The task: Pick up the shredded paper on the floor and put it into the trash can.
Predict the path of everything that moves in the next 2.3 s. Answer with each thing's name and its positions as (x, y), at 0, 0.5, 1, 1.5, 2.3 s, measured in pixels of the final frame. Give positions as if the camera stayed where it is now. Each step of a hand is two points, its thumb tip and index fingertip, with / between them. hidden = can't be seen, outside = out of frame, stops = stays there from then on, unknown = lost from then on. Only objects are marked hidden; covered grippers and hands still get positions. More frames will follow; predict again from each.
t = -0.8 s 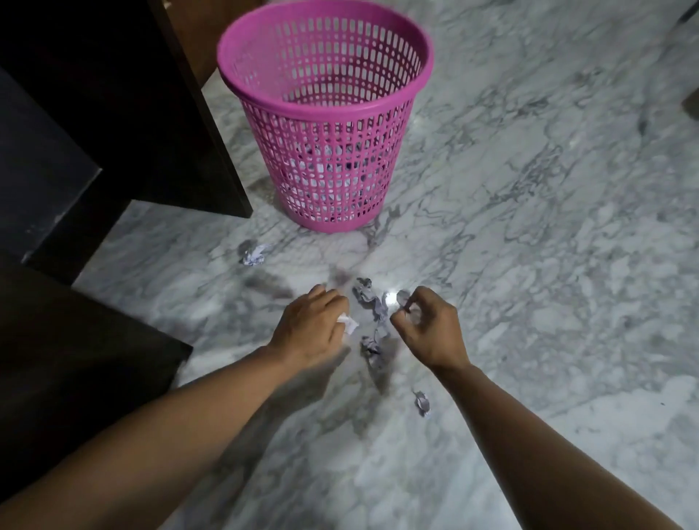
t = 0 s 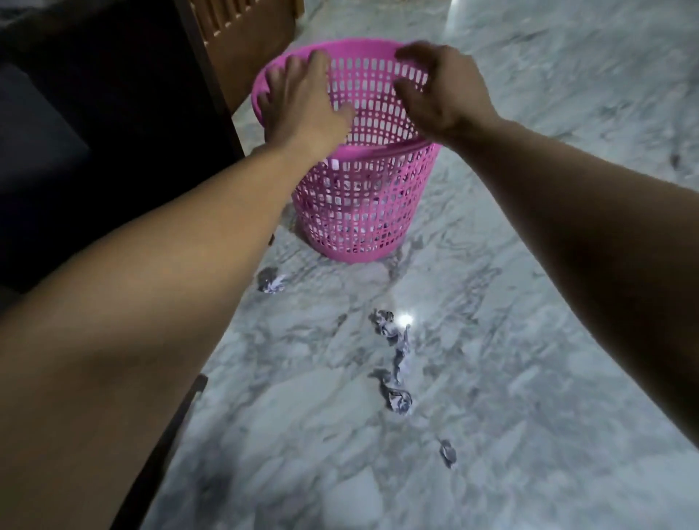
crumpled printed paper wad: (383, 322) (383, 322) (387, 334) (391, 347) (401, 359)
small gray paper wad: (448, 452) (448, 452) (448, 452) (448, 452) (459, 402)
left hand: (346, 102)/(327, 63) (278, 301)/(272, 268) (320, 324)/(326, 320) (377, 356)/(384, 346) (394, 355)/(392, 356)
right hand: (401, 73)/(402, 48) (378, 391)/(395, 338) (368, 355)/(383, 352) (438, 375)/(437, 374) (448, 392)/(460, 401)

